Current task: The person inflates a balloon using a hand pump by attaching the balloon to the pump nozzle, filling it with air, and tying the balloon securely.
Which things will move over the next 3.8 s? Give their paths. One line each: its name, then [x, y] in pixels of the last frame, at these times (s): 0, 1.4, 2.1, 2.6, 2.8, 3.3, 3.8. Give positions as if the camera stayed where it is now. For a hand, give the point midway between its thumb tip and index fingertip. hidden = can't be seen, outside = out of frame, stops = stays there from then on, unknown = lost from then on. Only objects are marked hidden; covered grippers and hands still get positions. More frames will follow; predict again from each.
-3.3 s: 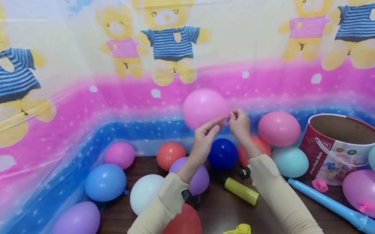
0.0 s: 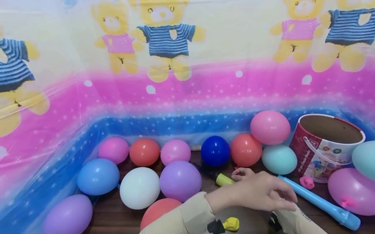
yellow balloon: [231, 224] [228, 215] [207, 164] [184, 148] [183, 147] [184, 144] [181, 140]
yellow hand pump: [224, 181] [228, 186] [235, 169] [234, 168] [231, 172] [229, 173] [221, 169]
left hand: [282, 201] [221, 212] [202, 164] [181, 141] stops
right hand: [227, 173] [223, 183] [231, 166] [228, 164] [226, 167] [224, 168] [216, 165]

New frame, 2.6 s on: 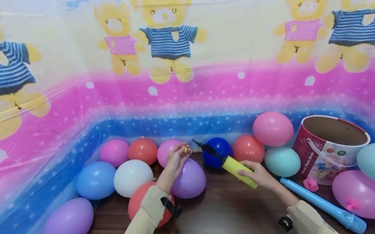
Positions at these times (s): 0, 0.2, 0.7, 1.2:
yellow balloon: [186, 150] [185, 148] [186, 145] [183, 142]
yellow hand pump: [237, 170] [234, 174] [232, 175] [223, 171]
right hand: [231, 166] [229, 169] [227, 170] [218, 167]

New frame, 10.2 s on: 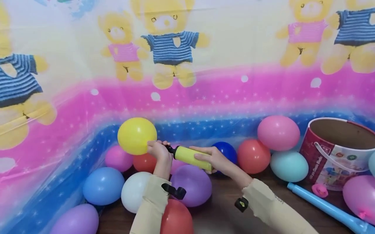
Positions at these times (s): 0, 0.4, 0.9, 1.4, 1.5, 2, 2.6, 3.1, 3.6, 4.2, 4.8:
yellow balloon: [137, 135] [126, 131] [124, 126] [133, 122] [135, 123] [143, 120] [169, 115] [181, 110] [182, 117] [206, 124] [231, 151]
yellow hand pump: [190, 157] [218, 169] [242, 182] [251, 186] [250, 187] [239, 188] [246, 181] stops
left hand: [150, 137] [145, 136] [142, 136] [150, 133] [152, 133] [159, 132] [181, 132] [195, 130] [185, 131] [202, 144] [210, 145]
right hand: [190, 151] [216, 162] [240, 174] [246, 178] [245, 179] [236, 182] [209, 156] [190, 134] [192, 159] [228, 136] [209, 134]

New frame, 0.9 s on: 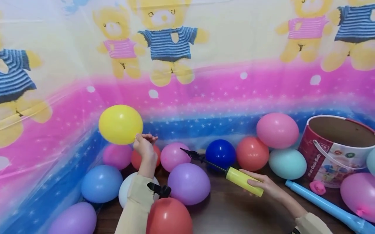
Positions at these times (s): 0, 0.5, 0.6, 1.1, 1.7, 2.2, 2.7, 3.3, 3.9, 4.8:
yellow balloon: [121, 124] [131, 120] [133, 121] [141, 118] [167, 113] [179, 108] [181, 115] [205, 122] [229, 149] [230, 160]
yellow hand pump: [241, 180] [249, 184] [248, 186] [238, 186] [244, 180] stops
left hand: [140, 134] [148, 131] [149, 131] [157, 130] [179, 130] [193, 128] [183, 130] [200, 142] [208, 143] [200, 144]
right hand: [238, 172] [244, 175] [243, 177] [234, 180] [207, 154] [189, 132] [190, 158] [227, 134] [207, 132] [201, 142]

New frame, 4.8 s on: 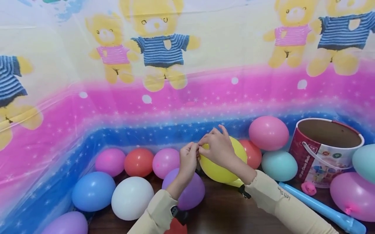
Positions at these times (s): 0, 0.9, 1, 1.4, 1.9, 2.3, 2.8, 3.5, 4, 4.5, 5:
yellow balloon: [223, 162] [211, 161] [213, 167] [223, 155] [223, 155] [223, 146] [227, 148] [221, 149] [210, 118] [213, 138] [215, 160]
left hand: [193, 147] [197, 145] [197, 146] [201, 144] [199, 143] [199, 140] [204, 139] [202, 139] [217, 138] unknown
right hand: [194, 145] [196, 150] [197, 150] [202, 147] [202, 147] [202, 144] [206, 147] [203, 143] [222, 130] unknown

